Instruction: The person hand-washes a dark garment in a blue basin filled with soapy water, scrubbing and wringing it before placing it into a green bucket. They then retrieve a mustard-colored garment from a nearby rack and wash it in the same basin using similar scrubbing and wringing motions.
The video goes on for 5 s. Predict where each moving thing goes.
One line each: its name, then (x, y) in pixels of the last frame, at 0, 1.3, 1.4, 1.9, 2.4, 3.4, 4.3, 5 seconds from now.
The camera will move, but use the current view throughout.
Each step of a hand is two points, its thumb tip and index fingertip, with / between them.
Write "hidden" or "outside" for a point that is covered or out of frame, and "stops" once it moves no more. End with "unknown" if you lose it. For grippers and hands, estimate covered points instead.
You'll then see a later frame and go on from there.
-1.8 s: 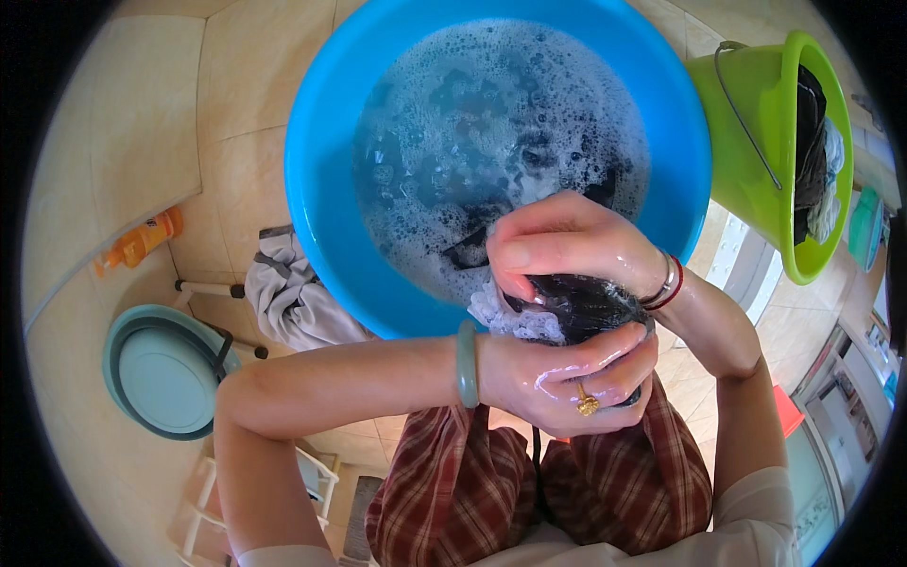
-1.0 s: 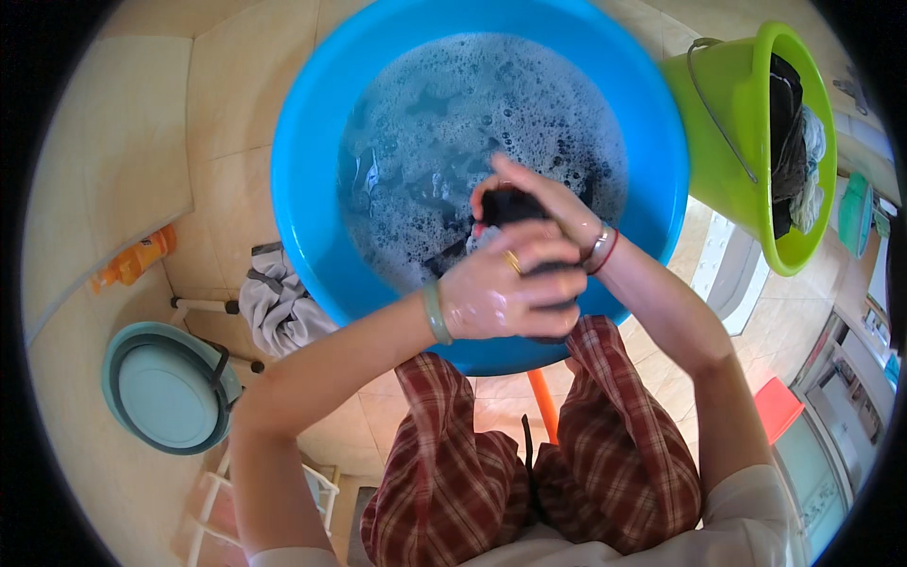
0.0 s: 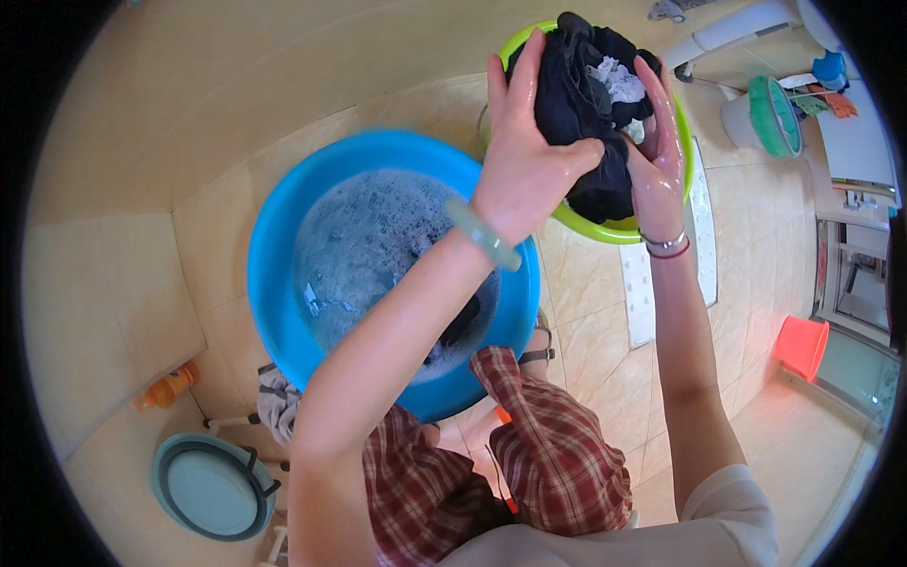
black garment with pale lace patch: (587, 113) (543, 139) stops
dark navy garment: (461, 315) (442, 308) (412, 306) (395, 272) (369, 287) (387, 285) (381, 306) (386, 279)
left hand: (586, 148)/(532, 41) (401, 314)/(389, 303) (374, 307)/(372, 298) (382, 290)/(366, 259) (331, 265)/(350, 240) (342, 287)/(348, 277) (330, 285)/(345, 277) (351, 282)/(352, 267)
right hand: (616, 142)/(635, 68) (440, 279)/(442, 256) (431, 279)/(434, 258) (421, 291)/(414, 246) (363, 357)/(353, 340) (404, 235)/(415, 213) (329, 374)/(331, 363) (410, 264)/(412, 223)

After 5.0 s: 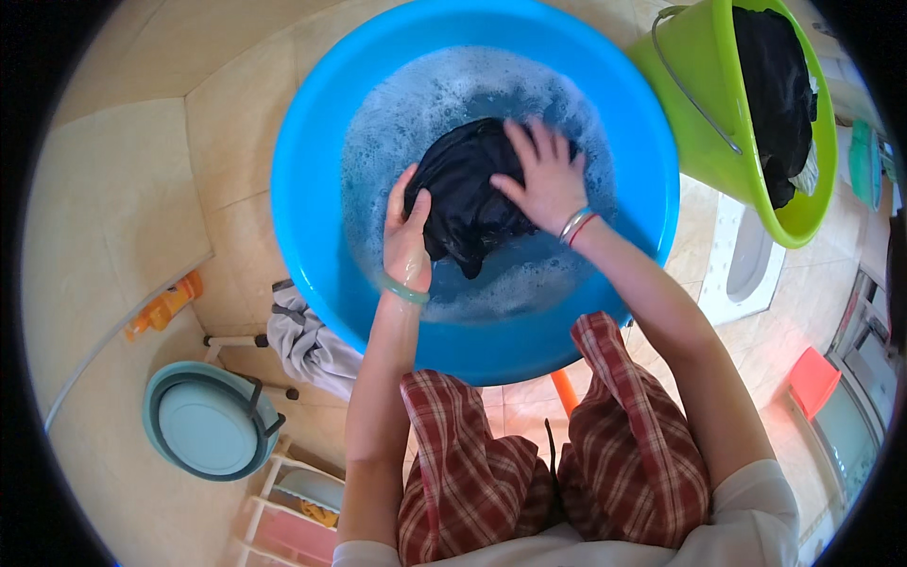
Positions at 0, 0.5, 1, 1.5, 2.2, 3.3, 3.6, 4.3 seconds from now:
dark navy garment: (471, 191) (460, 203) (473, 208) (475, 187) (451, 196) (468, 212) (451, 181) (418, 231)
left hand: (419, 188)/(421, 166) (416, 176)/(439, 149) (404, 210)/(429, 178) (442, 237)/(455, 240) (409, 189)/(437, 169) (416, 196)/(446, 178) (407, 214)/(395, 208) (372, 173)/(420, 160)
right hand: (498, 176)/(513, 125) (423, 286)/(434, 262) (371, 285)/(393, 278) (551, 192)/(570, 185) (462, 198)/(466, 185) (475, 151)/(489, 153) (492, 200)/(483, 146) (420, 375)/(419, 352)

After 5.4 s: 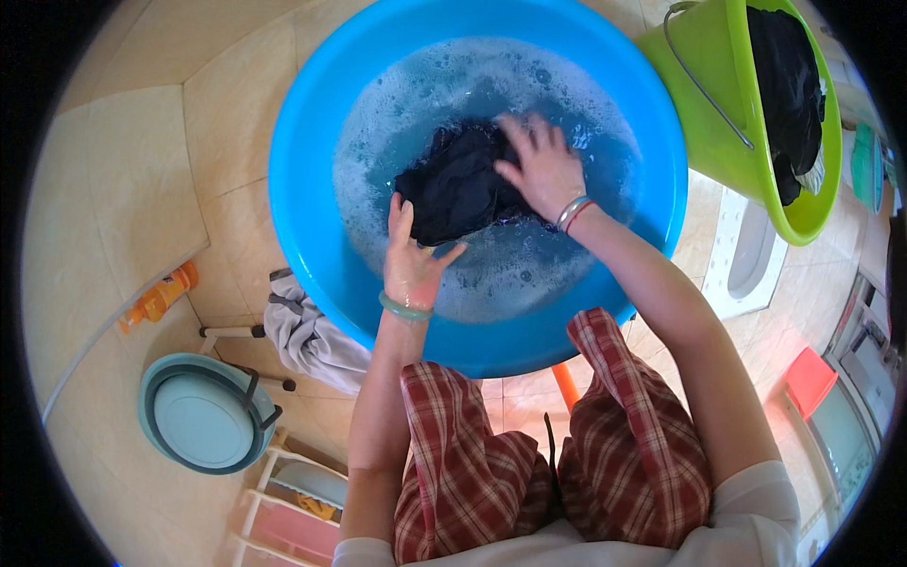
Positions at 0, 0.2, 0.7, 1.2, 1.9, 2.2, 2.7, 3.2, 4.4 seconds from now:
dark navy garment: (461, 181) (456, 194) (452, 225) (447, 201) (463, 197) (470, 214) (481, 200) (475, 192) (424, 177)
left hand: (400, 202)/(407, 190) (401, 194)/(436, 184) (420, 171)/(454, 167) (414, 186)/(441, 172) (407, 225)/(389, 218) (426, 222)/(400, 190) (425, 205)/(420, 163) (393, 231)/(399, 195) (349, 225)/(326, 194)
right hand: (503, 162)/(509, 120) (496, 176)/(487, 147) (429, 366)/(422, 341) (401, 286)/(418, 273) (547, 245)/(546, 221) (509, 211)/(505, 171) (523, 178)/(514, 152) (535, 160)/(530, 131) (546, 149)/(539, 111)

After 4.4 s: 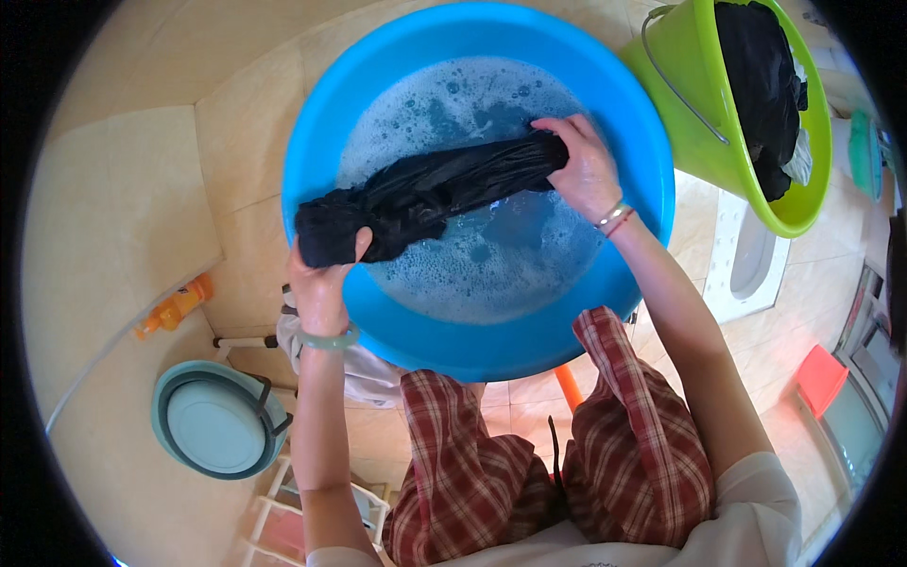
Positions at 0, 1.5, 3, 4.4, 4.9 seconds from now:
dark navy garment: (428, 191) (455, 177) (478, 198) (496, 221) (497, 231)
left hand: (360, 236)/(339, 208) (425, 188)/(447, 182) (445, 217)/(475, 195) (461, 208)/(513, 195) (514, 252)/(498, 194)
right hand: (542, 162)/(534, 126) (491, 146)/(501, 151) (501, 134)/(504, 119) (528, 195)/(476, 120) (500, 254)/(461, 177)

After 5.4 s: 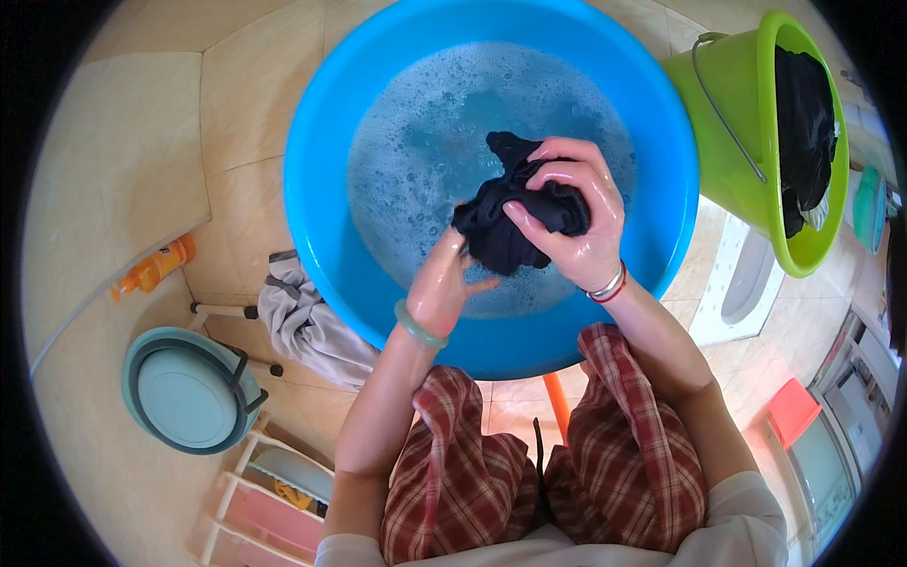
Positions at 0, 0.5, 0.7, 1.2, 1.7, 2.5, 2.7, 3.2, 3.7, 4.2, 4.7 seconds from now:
dark navy garment: (517, 210) (513, 220) (495, 213) (504, 212) (541, 238) (523, 318) (517, 337) (503, 342) (495, 297) (602, 241) (844, 193)
left hand: (454, 205)/(487, 206) (452, 188)/(508, 169) (451, 191)/(493, 167) (484, 195)/(468, 181) (561, 259)/(542, 248) (592, 384)/(584, 394) (589, 390)/(579, 397) (571, 378)/(567, 379) (560, 355)/(568, 358) (442, 156)/(534, 155) (843, 156)/(805, 134)
right hand: (509, 209)/(534, 183) (502, 229)/(527, 205) (482, 256)/(506, 171) (521, 202)/(530, 170) (569, 195)/(532, 189) (483, 279)/(495, 304) (470, 299)/(491, 321) (437, 310)/(480, 328) (483, 212)/(477, 246) (701, 193)/(590, 148) (873, 200)/(829, 143)

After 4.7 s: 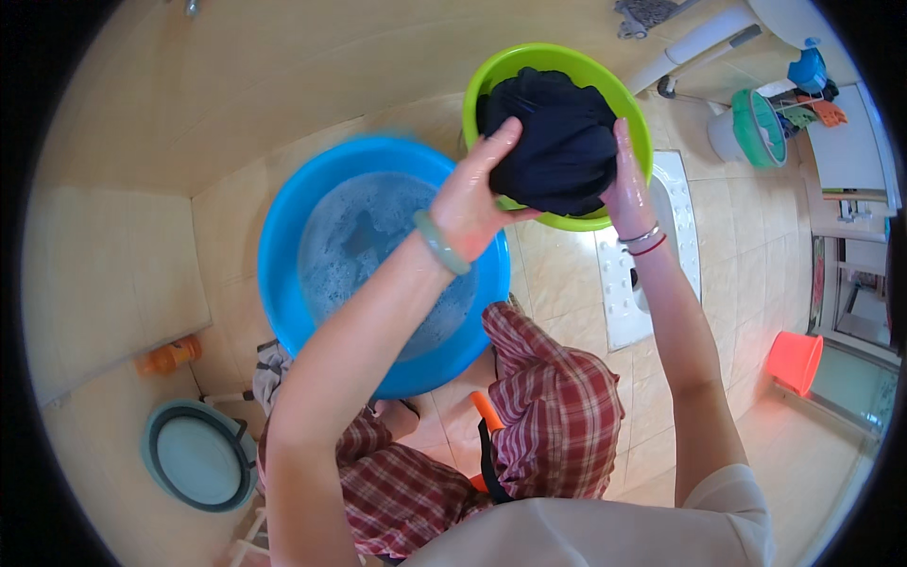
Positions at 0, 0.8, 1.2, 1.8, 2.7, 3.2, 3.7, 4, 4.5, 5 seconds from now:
dark navy garment: (553, 142) (555, 148) (575, 162) stops
light grey garment with dark trim: (269, 371) (269, 371) (269, 371) (269, 371) (258, 381) (307, 330) (392, 323) stops
left hand: (507, 128)/(520, 131) (531, 168)/(504, 157) (312, 207)/(344, 188) (269, 402)/(274, 390) (249, 402)/(257, 373) (263, 345)/(308, 297) (264, 316)/(293, 282) (216, 477)/(210, 441) outside (317, 553)/(315, 549)
right hand: (619, 118)/(586, 112) (562, 167)/(585, 122) (406, 151)/(370, 170) (257, 343)/(272, 350) (252, 379)/(253, 365) (299, 293)/(298, 267) (339, 231)/(341, 231) (182, 405)/(193, 412) (252, 558)/(268, 558) (283, 550)/(299, 546)

